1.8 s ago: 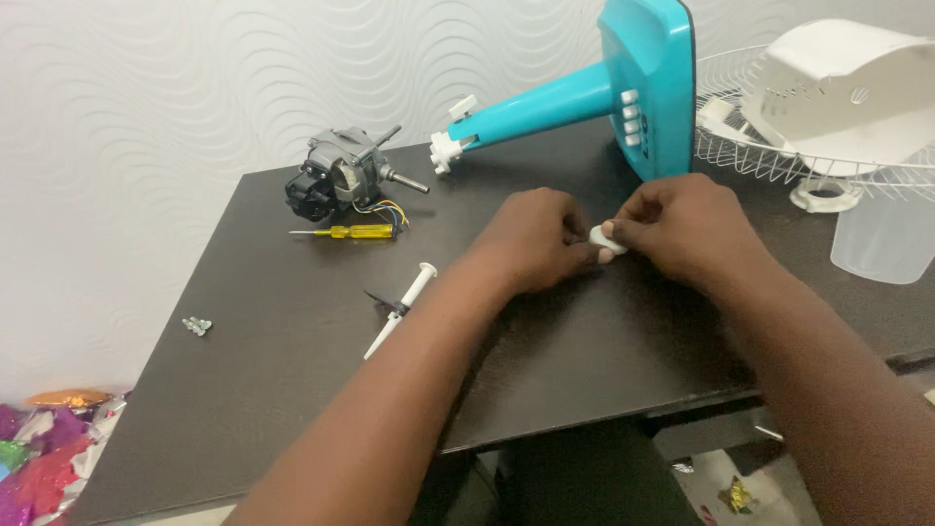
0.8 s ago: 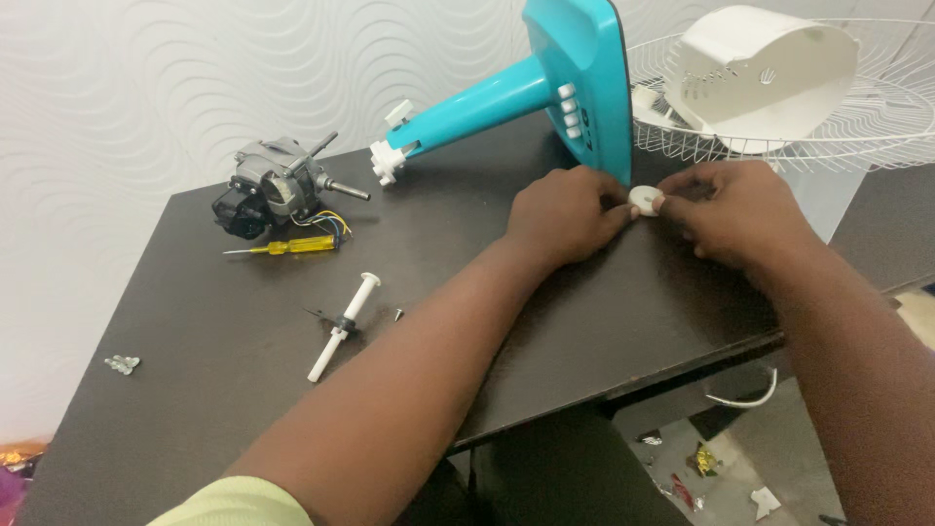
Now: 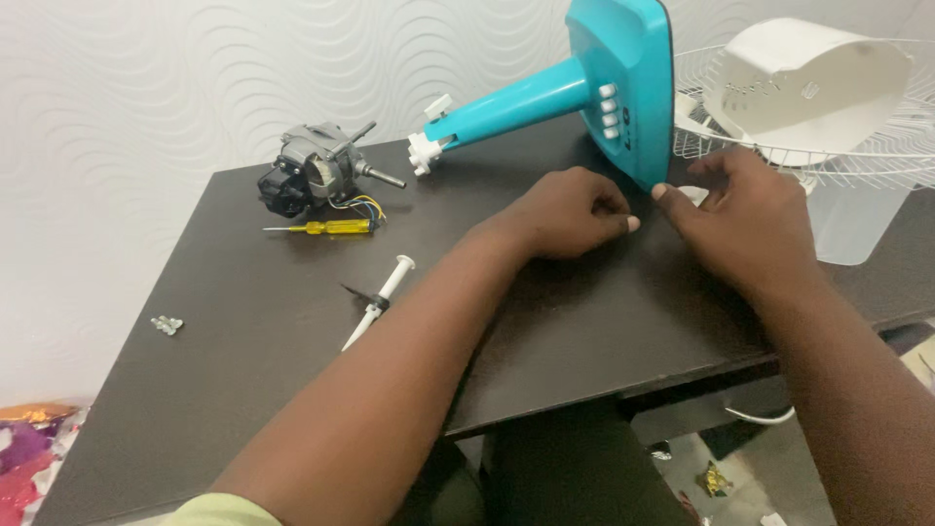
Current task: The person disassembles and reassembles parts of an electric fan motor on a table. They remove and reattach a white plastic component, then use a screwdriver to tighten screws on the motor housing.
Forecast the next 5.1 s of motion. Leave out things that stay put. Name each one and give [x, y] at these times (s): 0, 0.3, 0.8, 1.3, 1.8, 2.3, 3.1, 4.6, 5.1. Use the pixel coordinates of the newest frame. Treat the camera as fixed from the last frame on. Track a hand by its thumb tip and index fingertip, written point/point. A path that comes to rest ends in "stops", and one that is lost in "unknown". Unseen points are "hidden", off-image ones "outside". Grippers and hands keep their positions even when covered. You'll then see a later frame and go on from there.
thin white plastic shaft: [361, 327] [361, 327] [361, 327] [361, 327] [361, 327] [321, 311] [329, 190] [332, 207] [332, 206]
white flanged pull knob: [396, 276] [396, 276] [396, 276] [396, 276] [396, 276] [387, 244] [374, 193] [370, 198] [376, 194]
black plastic gearbox cover: [368, 298] [368, 298] [368, 298] [368, 298] [368, 298] [352, 289] [361, 188] [358, 213] [356, 211]
left hand: [629, 227]/[618, 218] [606, 210]/[596, 202] [548, 161]/[540, 159] [427, 66]/[428, 72] [233, 118]/[236, 125] [233, 147]/[237, 151] [286, 121]/[294, 135] [327, 205]/[333, 214] [330, 212]/[333, 209]
right hand: [660, 194]/[701, 174] [629, 171]/[684, 147] [624, 171]/[679, 136] [531, 241]/[543, 217] [431, 271]/[433, 252] [352, 318]/[337, 271] [358, 202]/[365, 161] [362, 205]/[374, 203] [360, 208]/[374, 198]

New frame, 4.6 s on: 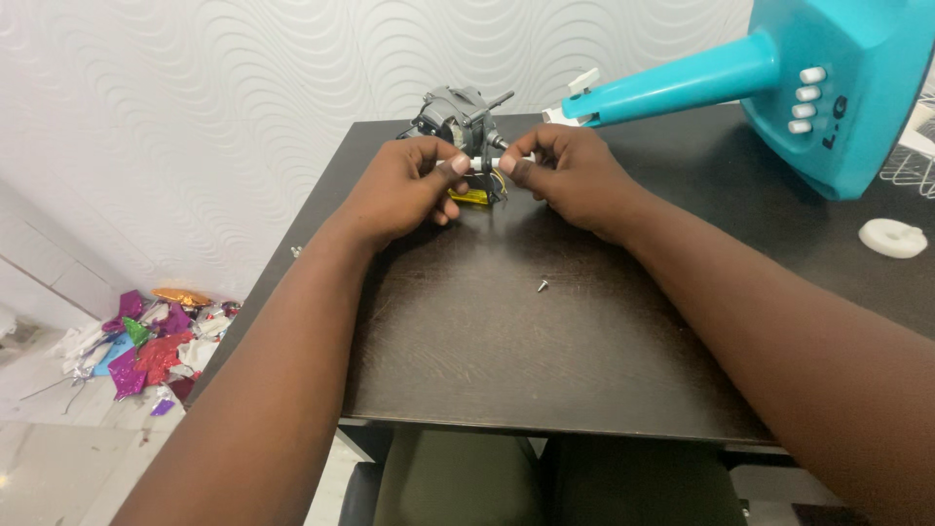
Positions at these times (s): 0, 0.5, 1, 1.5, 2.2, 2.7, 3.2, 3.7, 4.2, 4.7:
white flanged pull knob: [504, 161] [512, 157] [509, 154] [506, 154] [512, 147] stops
left hand: [466, 161]/[467, 171] [467, 169]/[469, 167] [465, 170]/[462, 159] [459, 169]/[457, 161] [450, 148]/[447, 149] [453, 172]/[440, 154] [455, 169]/[438, 156] [456, 166]/[441, 155] stops
right hand: [501, 167]/[511, 167] [499, 170]/[513, 162] [504, 169]/[513, 146] [509, 165]/[520, 145] [515, 150]/[528, 143] [522, 140]/[529, 139] stops

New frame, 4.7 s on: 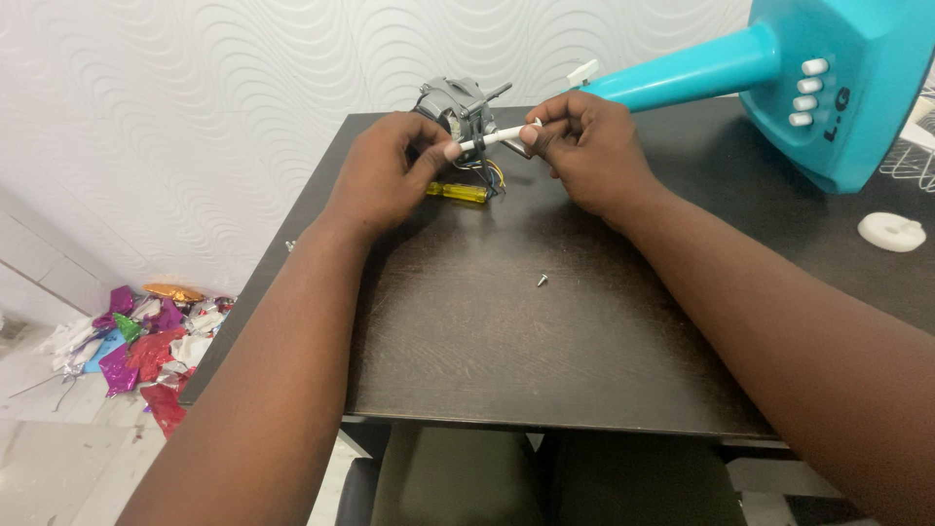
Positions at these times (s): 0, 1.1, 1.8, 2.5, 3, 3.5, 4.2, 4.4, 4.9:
thin white plastic shaft: [469, 145] [468, 152] [498, 161] [496, 159] [504, 166] [496, 161] [538, 148] [554, 144] [562, 140]
white flanged pull knob: [513, 133] [516, 130] [507, 111] [496, 133] [497, 146] [496, 130] [487, 150] [485, 153] [508, 170]
black plastic gearbox cover: [479, 150] [480, 161] [510, 174] [510, 177] [510, 184] [509, 183] [530, 177] [543, 178] [541, 169]
left hand: [456, 149]/[441, 147] [456, 169]/[439, 151] [483, 172]/[470, 159] [485, 163]/[476, 144] [488, 158]/[479, 146] [477, 149]/[467, 143] [480, 149]/[471, 138] [481, 154]/[472, 140] [504, 172]/[499, 154]
right hand: [524, 129]/[531, 126] [526, 129]/[533, 125] [512, 131]/[524, 130] [508, 140]/[510, 137] [508, 144]/[503, 131] [508, 164]/[508, 117] [543, 164]/[540, 147] [551, 161]/[555, 147] [548, 160]/[557, 147]

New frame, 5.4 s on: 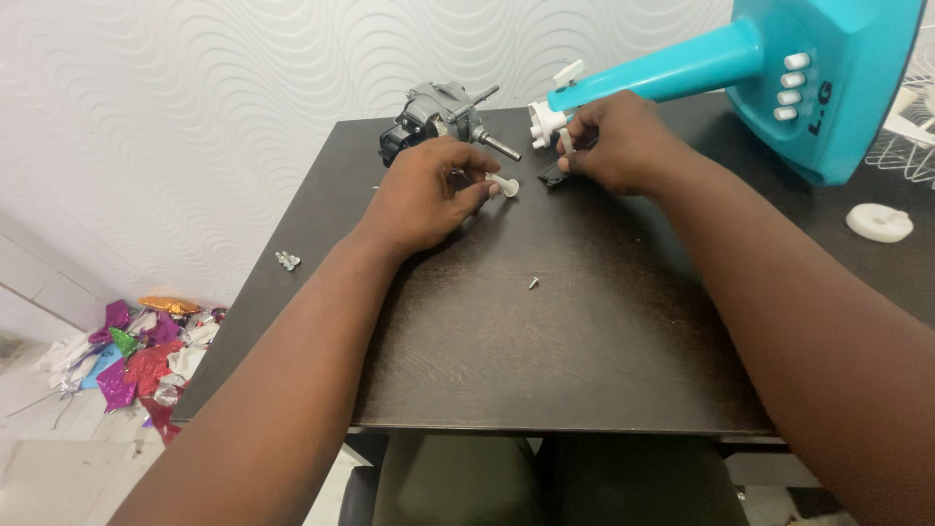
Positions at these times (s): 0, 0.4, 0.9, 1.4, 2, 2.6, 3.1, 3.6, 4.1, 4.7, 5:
thin white plastic shaft: [565, 143] [568, 140] [579, 137] [592, 119] [579, 118] [583, 126] [582, 127] [611, 141] [691, 188] [783, 218] [834, 231]
white flanged pull knob: [503, 184] [520, 180] [546, 146] [548, 153] [539, 145] [542, 159] [527, 169] hidden hidden [503, 180] [503, 180]
left hand: [496, 190]/[494, 168] [518, 184]/[516, 162] [553, 153]/[547, 138] [557, 170]/[555, 138] [558, 166]/[539, 129] [558, 177]/[550, 148] [554, 185]/[537, 163] [555, 187]/[537, 170] [635, 194]/[627, 175] [750, 219]/[748, 197] [788, 226]/[753, 213]
right hand: [560, 166]/[568, 154] [560, 169]/[565, 155] [562, 168]/[575, 154] [576, 143]/[576, 134] [575, 142]/[589, 134] [582, 148]/[589, 143] [583, 149]/[589, 143] [610, 166]/[616, 158] [681, 220]/[698, 203] [772, 236]/[783, 229] [823, 238]/[827, 226]

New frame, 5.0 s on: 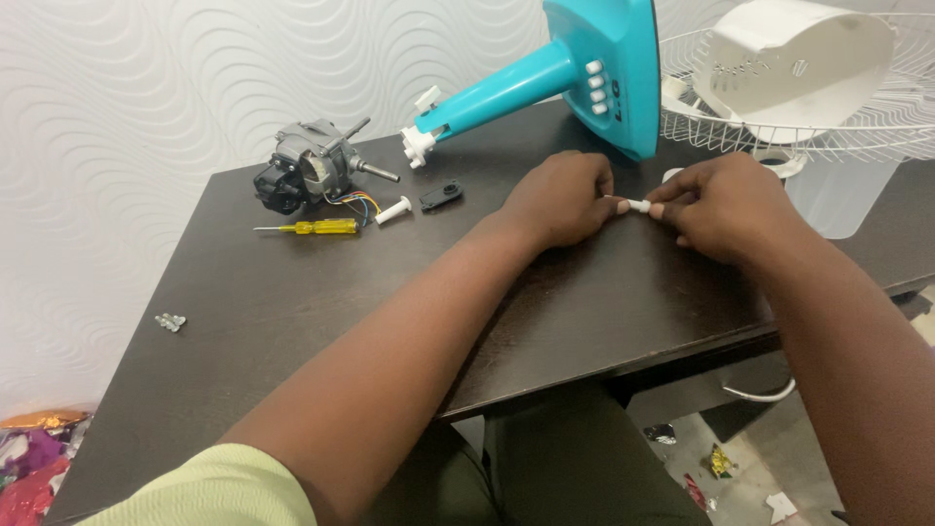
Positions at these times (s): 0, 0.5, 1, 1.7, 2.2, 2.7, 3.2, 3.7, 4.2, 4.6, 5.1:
thin white plastic shaft: [638, 206] [670, 201] [688, 198] [676, 193] [650, 203] [669, 200] stops
black plastic gearbox cover: [441, 197] [441, 197] [441, 197] [441, 197] [441, 197] [441, 197] [441, 197] [441, 197] [416, 201] [447, 199] [523, 206]
left hand: [624, 209]/[597, 203] [645, 203]/[625, 203] [657, 204]/[644, 205] [644, 200]/[634, 197] [622, 213]/[610, 201] [472, 185]/[467, 182] [444, 180]/[431, 168] [392, 155]/[386, 154] [389, 152]/[386, 152] [432, 175]/[430, 168] [502, 207]/[489, 198]
right hand: [652, 214]/[655, 203] [692, 204]/[685, 195] [698, 198]/[701, 191] [682, 199]/[689, 193] [649, 209]/[658, 202] [576, 212]/[578, 208] [498, 206]/[504, 203] [457, 202]/[459, 198] [443, 206]/[430, 189] [469, 213]/[464, 194] [537, 229]/[539, 202]

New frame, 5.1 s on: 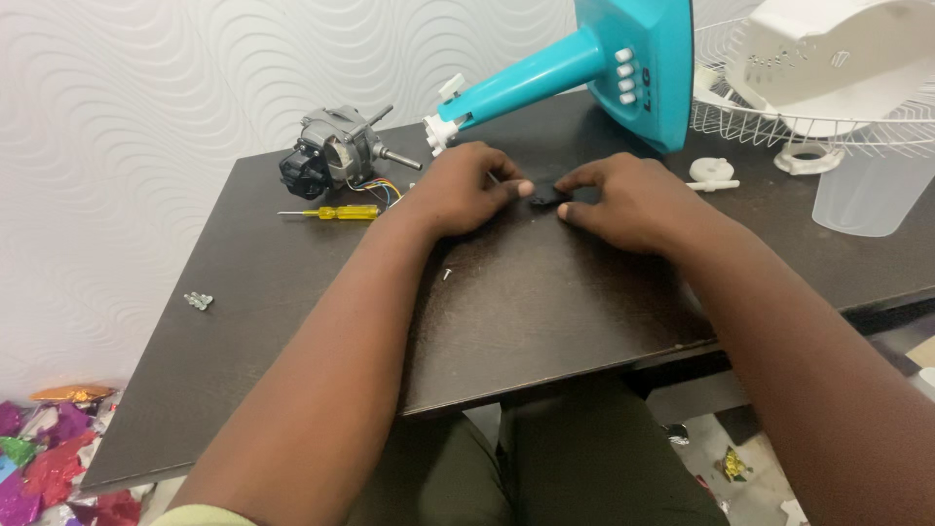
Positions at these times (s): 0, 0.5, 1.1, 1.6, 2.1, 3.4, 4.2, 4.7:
white flanged pull knob: [408, 198] [408, 198] [408, 198] [408, 198] [408, 198] [565, 208] [672, 165] [676, 176]
black plastic gearbox cover: [548, 193] [585, 199] [619, 198] [634, 184] stops
left hand: [526, 193]/[513, 184] [569, 203]/[556, 185] [607, 199]/[586, 190] [561, 168]/[551, 159] [441, 153]/[425, 139] [555, 188]/[554, 180] [529, 157]/[531, 148] [470, 121]/[472, 123]
right hand: [562, 216]/[563, 190] [600, 216]/[611, 200] [615, 204]/[648, 174] [649, 189]/[653, 184] [636, 192]/[656, 174] [569, 229]/[599, 199] [689, 165]/[700, 169] [695, 170]/[702, 171]

